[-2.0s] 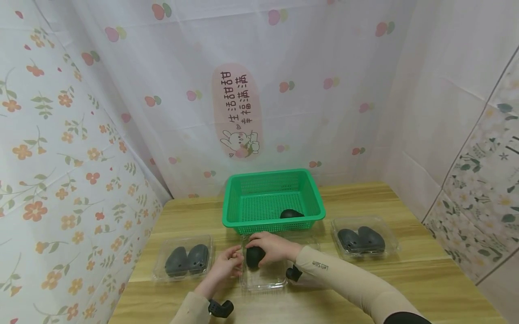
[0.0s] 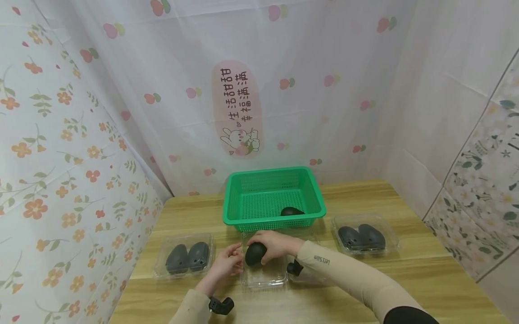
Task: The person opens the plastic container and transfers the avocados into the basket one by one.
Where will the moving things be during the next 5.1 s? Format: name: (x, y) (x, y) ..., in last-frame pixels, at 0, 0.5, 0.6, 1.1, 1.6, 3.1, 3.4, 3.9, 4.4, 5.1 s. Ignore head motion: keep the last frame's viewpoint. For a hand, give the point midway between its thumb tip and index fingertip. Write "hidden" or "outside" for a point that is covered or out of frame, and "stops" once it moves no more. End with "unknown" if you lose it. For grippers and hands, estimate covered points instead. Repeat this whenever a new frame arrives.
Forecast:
dark avocado: (255, 254) (255, 250) (255, 250) (257, 244) (259, 237) (266, 220) (269, 213) (275, 205) (278, 200) (283, 195)
right hand: (258, 257) (257, 253) (257, 252) (258, 247) (261, 240) (266, 222) (269, 216) (275, 207) (278, 201) (284, 195)

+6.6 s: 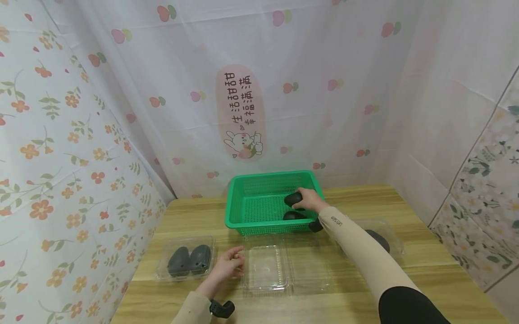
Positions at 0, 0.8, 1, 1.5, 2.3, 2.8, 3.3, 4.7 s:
dark avocado: (294, 199) (294, 201) (294, 202) (294, 205) (295, 207) stops
right hand: (297, 199) (298, 202) (297, 202) (297, 205) (299, 206) (299, 206) (298, 203) (302, 217)

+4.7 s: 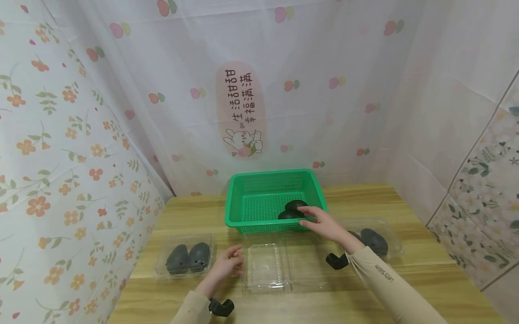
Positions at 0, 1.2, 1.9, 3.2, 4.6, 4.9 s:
open clear plastic clamshell container: (285, 264) (285, 264) (286, 265) (255, 235) (188, 202) (184, 200)
left hand: (245, 253) (244, 255) (248, 260) (210, 231) (145, 204) (140, 203)
right hand: (302, 215) (380, 232) stops

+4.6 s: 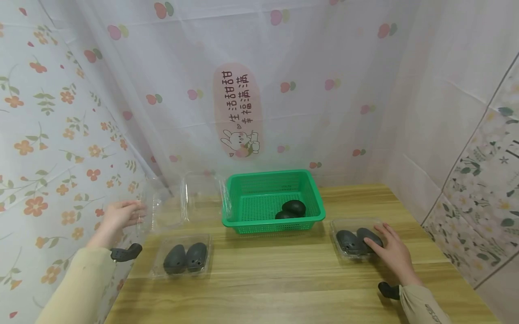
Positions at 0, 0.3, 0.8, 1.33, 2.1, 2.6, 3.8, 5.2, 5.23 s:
open clear plastic clamshell container: (185, 202) (182, 200) (179, 200) (177, 200) (190, 203) (192, 209) (197, 216) stops
left hand: (143, 204) (138, 203) (132, 202) (132, 204) (158, 202) (165, 204) (167, 208) (233, 209) (235, 210)

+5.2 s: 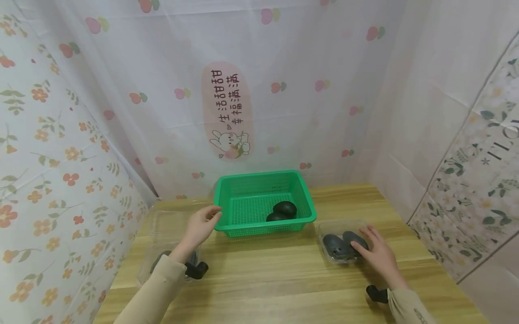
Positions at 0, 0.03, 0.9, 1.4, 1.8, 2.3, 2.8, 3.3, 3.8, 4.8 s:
clear plastic container with two avocados: (345, 244) (345, 244) (328, 249) (318, 252) (310, 254) (306, 254) (299, 255) (292, 256) (281, 258) (268, 261)
left hand: (224, 212) (226, 214) (275, 261) (289, 264) (290, 261) (285, 263) (278, 263) (271, 264) (259, 266) (246, 269)
right hand: (360, 237) (359, 237) (342, 243) (333, 246) (327, 249) (322, 250) (317, 251) (310, 253) (302, 254) (290, 260)

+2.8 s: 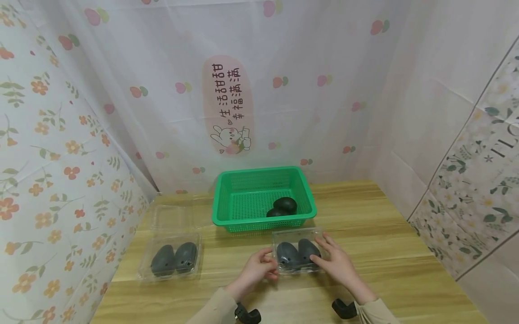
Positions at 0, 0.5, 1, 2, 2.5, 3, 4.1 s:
clear plastic container with two avocados: (298, 251) (291, 252) (280, 254) (268, 256) stops
left hand: (278, 258) (270, 260) (259, 261) (246, 264) stops
right hand: (316, 247) (310, 249) (302, 250) (290, 256) (285, 255) (258, 266) (258, 265)

